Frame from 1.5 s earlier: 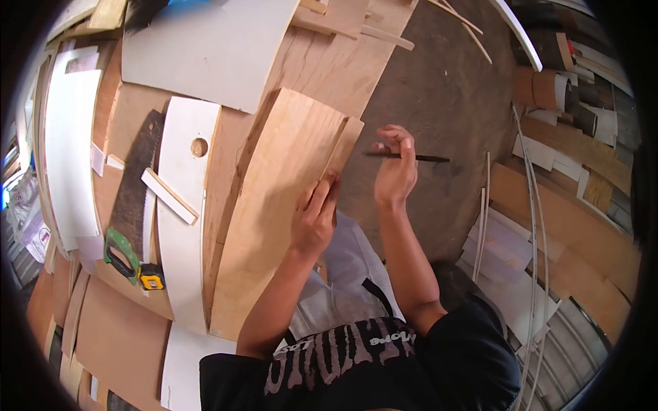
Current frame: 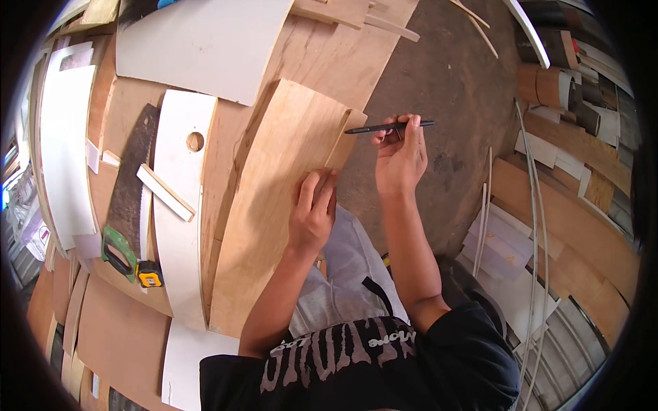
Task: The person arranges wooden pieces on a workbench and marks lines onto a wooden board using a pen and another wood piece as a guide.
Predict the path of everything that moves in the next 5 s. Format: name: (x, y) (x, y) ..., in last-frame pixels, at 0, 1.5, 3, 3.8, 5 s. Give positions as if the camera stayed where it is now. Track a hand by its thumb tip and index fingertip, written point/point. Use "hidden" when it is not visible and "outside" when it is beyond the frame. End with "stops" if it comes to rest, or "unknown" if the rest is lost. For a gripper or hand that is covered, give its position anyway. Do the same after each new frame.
black pen: (390, 126) (378, 136) (387, 123) (377, 106) (338, 161)
narrow wooden strip: (331, 170) (332, 169) (329, 174) (328, 175) (324, 183)
right hand: (418, 119)/(400, 120) (352, 133)/(366, 115) (353, 115)/(362, 112) (352, 109)/(357, 105) (326, 156)/(332, 152)

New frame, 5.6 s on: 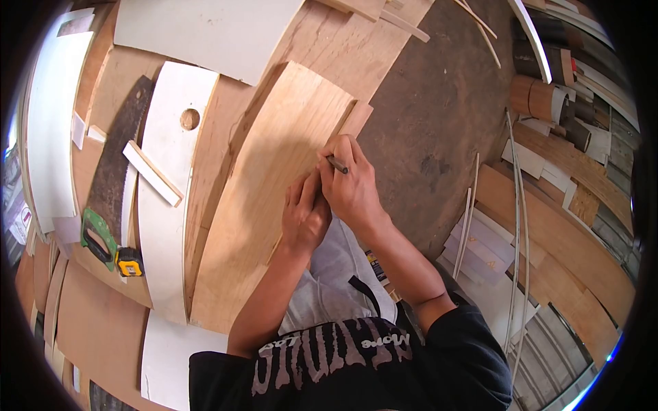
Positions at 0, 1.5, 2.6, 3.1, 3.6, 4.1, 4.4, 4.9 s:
black pen: (336, 163) (354, 115) (365, 84) (377, 68) (381, 70) (380, 118) (349, 139) (333, 135)
left hand: (323, 194)/(326, 177) (324, 215)/(324, 184) (325, 212)/(323, 182) (325, 213)/(323, 182) (325, 213)/(323, 182) (326, 217)/(322, 184) (322, 221)/(320, 188) (320, 221)/(320, 187)
right hand: (326, 161)/(332, 154) (329, 139)/(338, 130) (345, 110)/(354, 101) (354, 95)/(363, 87) (357, 90)/(366, 83) (344, 129)/(353, 125) (318, 160)/(327, 152) (313, 163)/(323, 155)

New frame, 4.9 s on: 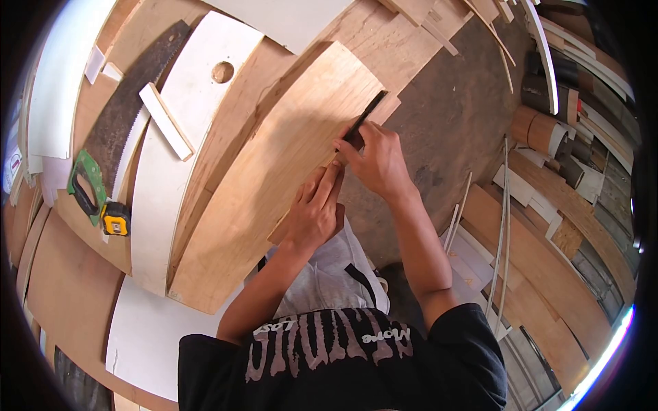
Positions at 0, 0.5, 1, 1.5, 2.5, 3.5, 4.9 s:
black pen: (363, 118) (392, 93) (417, 91) (394, 122) (331, 169) (363, 160) (364, 162)
narrow wooden strip: (337, 160) (340, 160) (340, 158) (336, 165) (326, 169) (332, 167) (334, 165)
left hand: (331, 202)/(339, 167) (330, 196)/(338, 167) (330, 196)/(336, 169) (318, 211)/(330, 184) (302, 229)/(308, 208) (305, 218)/(307, 211) (303, 221)/(306, 219)
right hand: (339, 141)/(349, 136) (366, 114)/(374, 108) (380, 98)/(392, 96) (359, 120)/(365, 121) (305, 184)/(313, 177) (328, 167)/(335, 164) (331, 168)/(338, 164)

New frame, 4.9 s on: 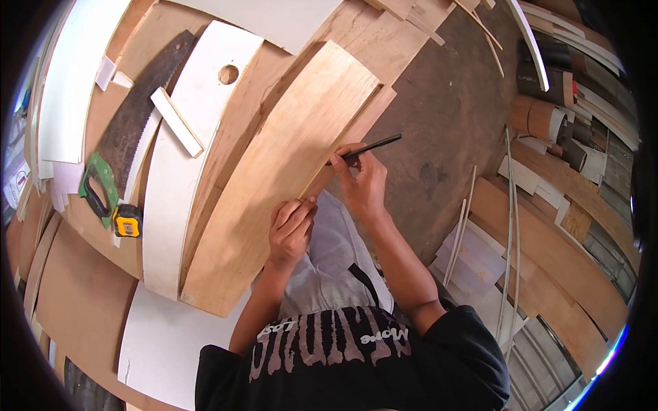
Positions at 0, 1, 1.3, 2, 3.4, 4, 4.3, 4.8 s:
black pen: (365, 149) (364, 148) (365, 148) (364, 148) (360, 146) (361, 126) (386, 104) (370, 112)
right hand: (334, 156)/(341, 153) (332, 156)/(339, 153) (333, 156)/(339, 155) (333, 156)/(340, 156) (329, 155)/(337, 153) (336, 141)/(345, 138) (356, 113)/(364, 112) (344, 128)/(354, 121)

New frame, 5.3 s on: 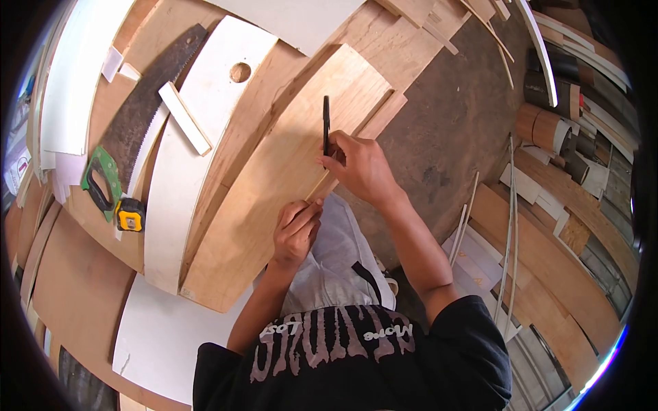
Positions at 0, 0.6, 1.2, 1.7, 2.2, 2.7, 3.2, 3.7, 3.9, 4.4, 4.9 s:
black pen: (326, 129) (375, 100) (372, 141) (366, 145) (318, 186) (312, 181) (363, 123) (402, 87) (349, 152) (306, 200) (301, 201)
narrow wooden strip: (347, 155) (348, 158) (344, 162) (340, 168) (333, 177) (332, 176) (336, 173) (339, 169) (337, 173) (332, 177) (326, 183)
left hand: (318, 215)/(319, 210) (316, 214)/(319, 211) (317, 215)/(320, 211) (303, 252)/(305, 230) (302, 254)/(301, 232) (300, 252)/(297, 238) (302, 255)/(298, 236) (303, 254)/(299, 239) (302, 256)/(299, 240) (299, 257)/(297, 239) (299, 256)/(295, 244)
right hand: (321, 160)/(332, 149) (359, 126)/(368, 120) (339, 148)/(346, 145) (335, 150)/(342, 147) (297, 202)/(305, 196) (295, 203)/(303, 194) (340, 145)/(351, 138) (375, 102)/(386, 95) (321, 171)/(328, 165) (286, 218)/(292, 209) (283, 221)/(292, 211)

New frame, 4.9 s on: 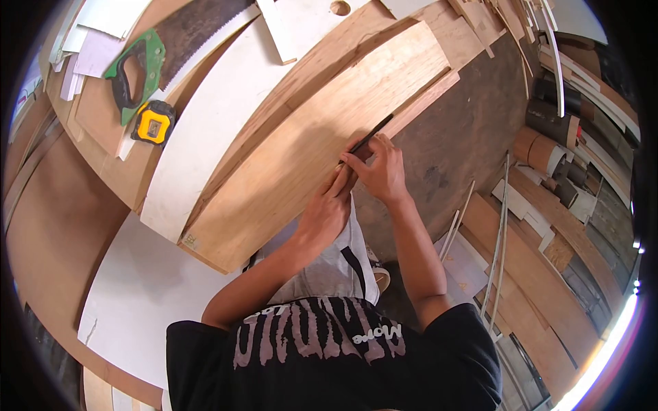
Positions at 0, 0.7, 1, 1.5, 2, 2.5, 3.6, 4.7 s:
black pen: (367, 138) (406, 106) (434, 88) (465, 122) (428, 150) (428, 161) (440, 227) (353, 210)
narrow wooden strip: (388, 129) (393, 126) (397, 123) (398, 121) (402, 118) (409, 139) (418, 214) (341, 190)
left hand: (345, 202)/(341, 190) (347, 204)/(345, 179) (348, 200)/(351, 175) (348, 202)/(345, 196) (324, 214)/(336, 204) (304, 206)/(323, 191) (358, 279)/(359, 264) (281, 246)/(279, 229)
right hand: (344, 155)/(353, 148) (383, 121)/(392, 117) (410, 97)/(418, 96) (452, 119)/(445, 118) (405, 129)/(404, 130) (401, 143)/(401, 143) (429, 222)/(418, 202) (328, 195)/(335, 181)

